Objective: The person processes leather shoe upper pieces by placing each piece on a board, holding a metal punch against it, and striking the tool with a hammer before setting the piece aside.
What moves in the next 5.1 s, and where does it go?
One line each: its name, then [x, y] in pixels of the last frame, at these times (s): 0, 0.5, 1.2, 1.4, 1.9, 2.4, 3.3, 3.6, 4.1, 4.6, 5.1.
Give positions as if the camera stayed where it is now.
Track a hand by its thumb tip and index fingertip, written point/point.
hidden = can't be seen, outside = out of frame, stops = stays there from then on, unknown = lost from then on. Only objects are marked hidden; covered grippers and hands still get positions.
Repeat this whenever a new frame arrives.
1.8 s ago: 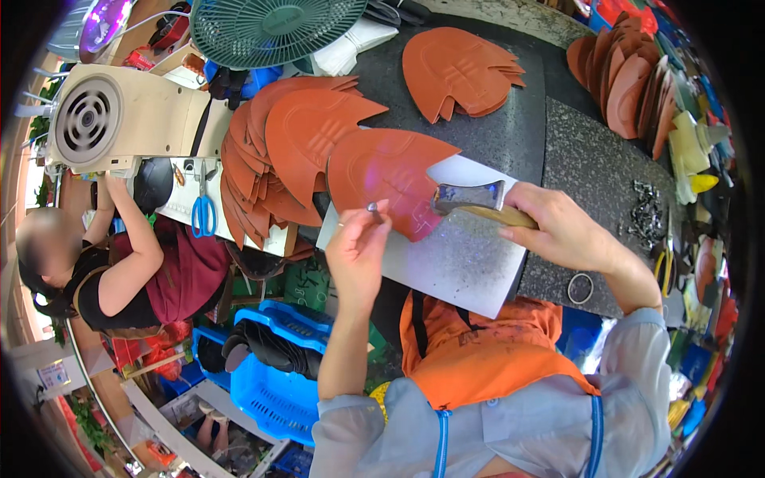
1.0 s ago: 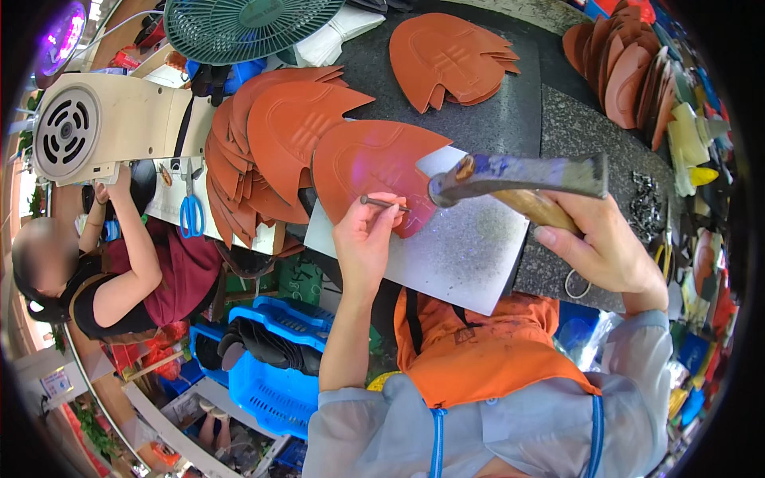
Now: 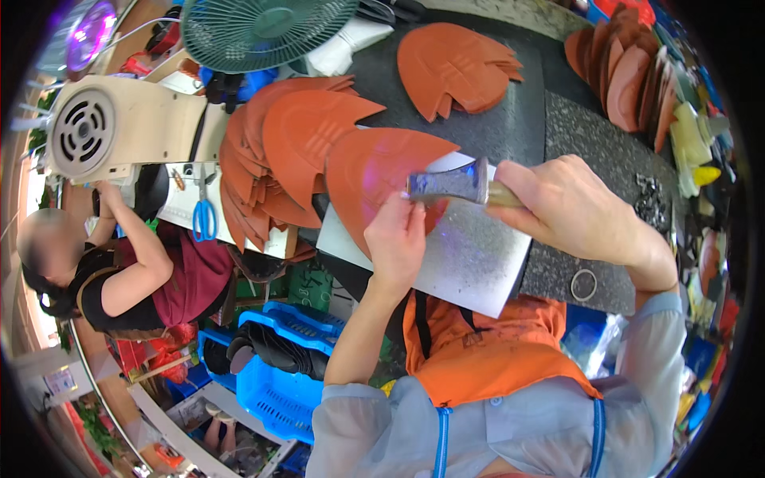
hammer with wooden handle: [484, 189] [425, 123] [492, 198] [508, 242] [515, 233] [541, 225] [511, 212] [542, 232] stops
thin metal punch: [414, 197] [409, 215] [401, 240] [406, 234] [412, 236] [415, 229] [420, 231] [418, 240] [410, 238] [412, 235] [418, 241]
brown leather shoe upper: [382, 179] [403, 162] [463, 72] [463, 72] [463, 72] [463, 72] [463, 72] [463, 72] hidden hidden hidden
brown leather shoe upper: [308, 134] [310, 130] [408, 198] [408, 198] [408, 198] [408, 198] [408, 198] [402, 199] [461, 74] stops
left hand: [413, 200]/[415, 192] [310, 178]/[317, 152] [410, 242]/[412, 230] [416, 238]/[413, 226] [418, 238]/[420, 231] [423, 230]/[422, 220] [435, 235]/[431, 220] [430, 240]/[428, 226] [421, 238]/[419, 229] [424, 235]/[424, 228] [426, 239]/[425, 231]
right hand: [498, 204]/[508, 178] [450, 125]/[457, 108] [520, 220]/[527, 202] [523, 261]/[531, 241] [532, 254]/[540, 231] [537, 248]/[543, 219] [505, 223]/[510, 180] [440, 198]/[448, 158] [483, 86]/[483, 54] unknown

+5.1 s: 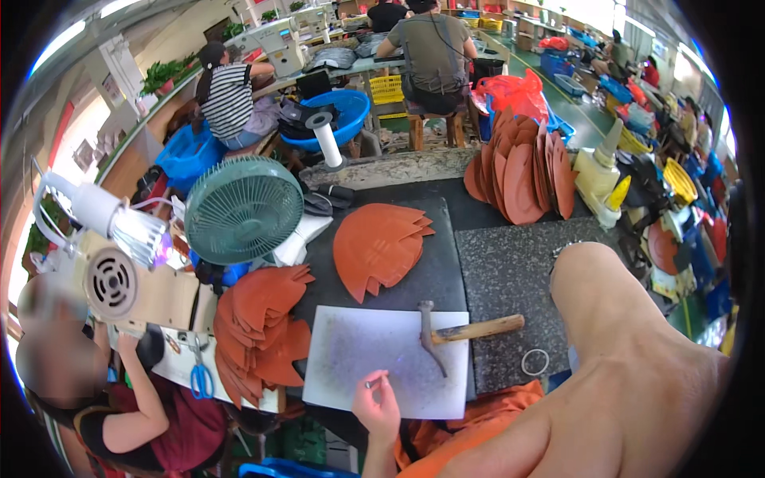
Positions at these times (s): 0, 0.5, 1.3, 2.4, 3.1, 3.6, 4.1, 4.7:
hammer with wooden handle: [460, 332] [460, 332] [453, 334] [449, 333] [454, 330] [456, 345] [452, 347] [433, 329]
thin metal punch: [375, 381] [381, 377] hidden hidden [330, 370] [353, 362] stops
brown leather shoe upper: hidden hidden [265, 297] [293, 297] [345, 342] stops
brown leather shoe upper: hidden hidden hidden [265, 303] [300, 314] stops
brown leather shoe upper: hidden hidden hidden [245, 320] [265, 335] stops
left hand: [381, 378]/[379, 373] [384, 377]/[382, 370] [276, 329]/[250, 298] [287, 339]/[278, 316] [325, 385]/[328, 363] [360, 360]/[358, 354] stops

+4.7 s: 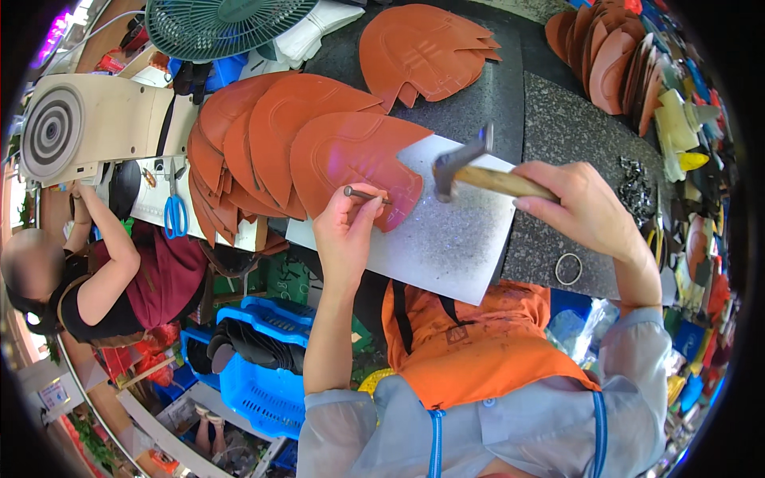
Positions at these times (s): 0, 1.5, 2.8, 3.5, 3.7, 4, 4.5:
hammer with wooden handle: [488, 178] [431, 130] [462, 13] [478, 207] stops
thin metal punch: [367, 196] [343, 178] [355, 230] [360, 219] [362, 215] stops
brown leather shoe upper: [354, 165] [356, 168] [400, 37] [407, 36] stops
brown leather shoe upper: [296, 122] [296, 122] [361, 174] stops
left hand: [375, 199]/[374, 191] [359, 176]/[354, 165] [365, 233]/[364, 227] unknown
right hand: [523, 207]/[518, 182] [443, 152]/[459, 128] [470, 31]/[479, 22] [501, 229]/[511, 212] stops

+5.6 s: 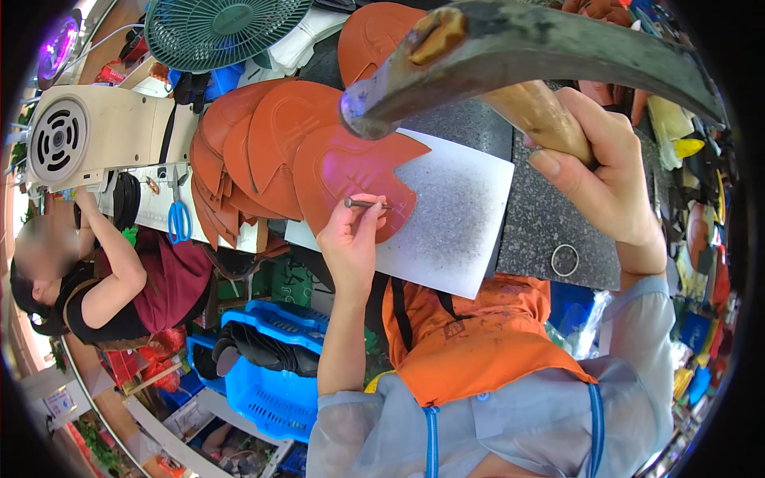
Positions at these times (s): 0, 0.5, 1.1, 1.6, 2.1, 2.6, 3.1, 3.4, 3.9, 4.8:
hammer with wooden handle: [514, 93] [383, 140] [358, 153] [407, 104] [456, 177] [450, 155] [464, 128] [407, 159] [352, 140] [422, 110]
thin metal punch: [367, 204] [281, 166] [285, 190] [364, 234] [345, 211] [356, 212] [354, 203] [343, 205] [284, 192] [273, 193]
brown leather shoe upper: [355, 177] [359, 191] [360, 199] [396, 43] [396, 43] [396, 43] [396, 43] [396, 43] [396, 43] hidden
brown leather shoe upper: [289, 125] [289, 125] [292, 133] [343, 176] [339, 178] [339, 178] [339, 178] [339, 178] [362, 173] [403, 49]
brown leather shoe upper: [239, 155] [239, 155] [239, 155] [239, 155] [239, 155] [239, 155] [239, 155] [239, 155] [239, 155] [290, 164]
left hand: [374, 203]/[377, 199] [290, 168]/[289, 164] [293, 186]/[291, 181] [368, 235]/[369, 226] [350, 211]/[348, 202] [359, 215]/[360, 208] [362, 202]/[362, 196] [349, 205]/[350, 198] [285, 188]/[284, 183] [273, 189]/[268, 179]
right hand: [526, 164]/[532, 132] [399, 169]/[411, 138] [384, 159]/[385, 145] [438, 136]/[452, 126] [487, 209]/[496, 189] [461, 206]/[467, 171] [481, 180]/[504, 155] [441, 186]/[456, 157] [383, 141]/[389, 125] [443, 155]/[441, 149]

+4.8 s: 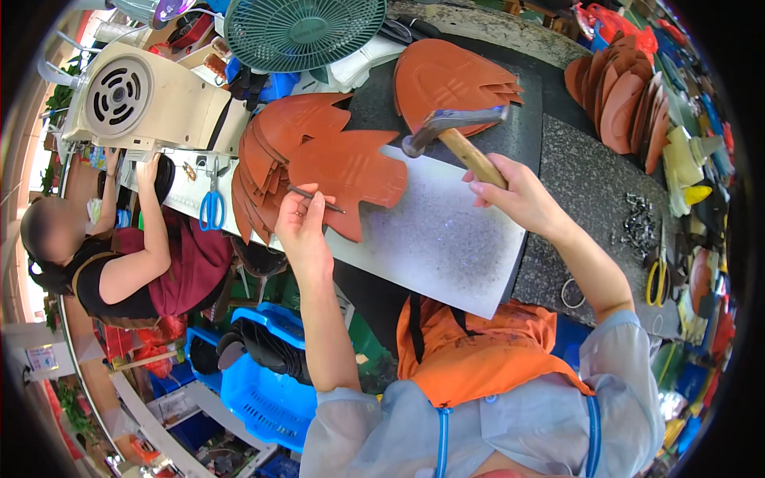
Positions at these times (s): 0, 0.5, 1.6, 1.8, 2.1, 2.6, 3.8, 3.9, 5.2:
hammer with wooden handle: [460, 145] [498, 254] [496, 239] [514, 199] [519, 210] [570, 150] [404, 212] [401, 210] [485, 179]
thin metal punch: [317, 200] [375, 241] [408, 235] [418, 240] [409, 229] [410, 230] hidden hidden hidden
brown leather shoe upper: [342, 174] [401, 203] [401, 203] [401, 203] [401, 203] [401, 203] [393, 220] [389, 219] [448, 86]
brown leather shoe upper: hidden hidden hidden hidden hidden hidden [293, 136] [291, 135] [381, 187]
left hand: [318, 196]/[314, 186] [380, 241]/[378, 234] [414, 240]/[415, 234] [419, 243]/[422, 238] [414, 229]/[417, 223] [418, 230]/[419, 225] [292, 150]/[280, 135] [294, 149]/[279, 134] [402, 238]/[404, 216]
right hand: [474, 186]/[472, 180] [510, 272]/[521, 258] [517, 260]/[520, 241] [515, 246]/[521, 216] [526, 239]/[540, 220] [562, 210]/[561, 166] [429, 217]/[434, 185] [430, 216]/[433, 187] [500, 219]/[501, 215]

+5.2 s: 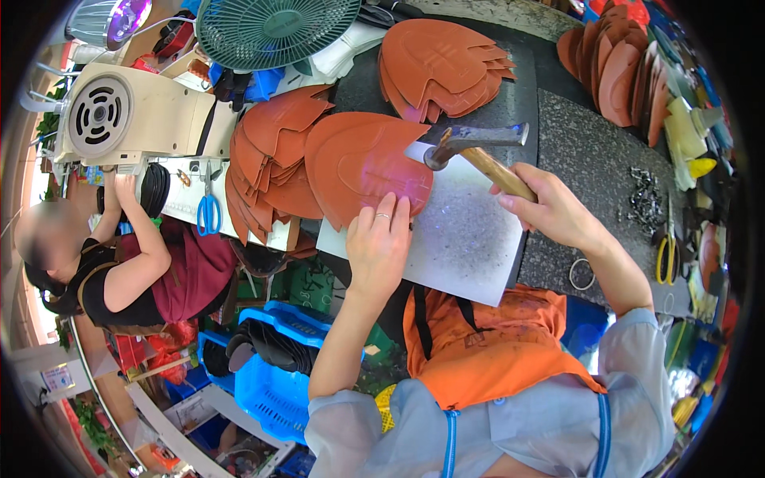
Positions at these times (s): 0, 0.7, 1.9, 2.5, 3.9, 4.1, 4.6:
hammer with wooden handle: [484, 159] [507, 245] [516, 214] [548, 179] [407, 145] [432, 150] [510, 179]
thin metal punch: hidden [407, 245] [419, 243] [414, 229] [368, 229] [371, 220] [383, 215]
brown leather shoe upper: [377, 173] [398, 206] stops
brown leather shoe upper: [335, 143] [350, 150] [350, 150] [350, 150] [383, 187] [381, 188] [384, 181]
left hand: [402, 225]/[402, 202] [413, 244]/[411, 231] [426, 244]/[425, 238] [422, 228]/[421, 224] [376, 229]/[373, 221] [379, 220]/[375, 209] [389, 214]/[386, 209]
right hand: [501, 200]/[503, 195] [522, 265]/[527, 252] [529, 247]/[533, 225] [553, 216]/[562, 194] [430, 167]/[441, 149] [460, 193]/[469, 171] [528, 214]/[533, 194]

